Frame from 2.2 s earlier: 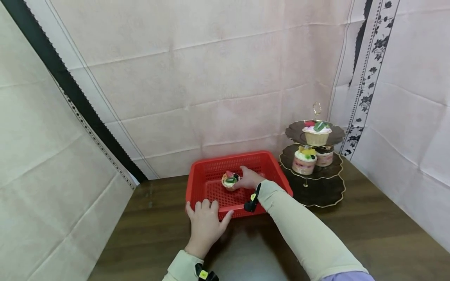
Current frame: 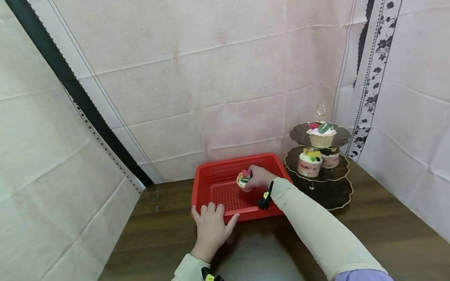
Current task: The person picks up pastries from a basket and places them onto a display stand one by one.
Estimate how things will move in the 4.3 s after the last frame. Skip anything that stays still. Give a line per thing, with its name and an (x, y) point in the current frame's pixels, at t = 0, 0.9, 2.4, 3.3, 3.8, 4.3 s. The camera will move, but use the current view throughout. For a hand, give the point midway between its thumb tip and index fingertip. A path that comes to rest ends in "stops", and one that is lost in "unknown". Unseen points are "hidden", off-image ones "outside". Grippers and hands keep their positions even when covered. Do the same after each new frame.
cupcake with red and green fruit topping: (244, 180) (271, 177) (321, 200) (317, 192) stops
right hand: (244, 183) (270, 178) (320, 200) (317, 191) stops

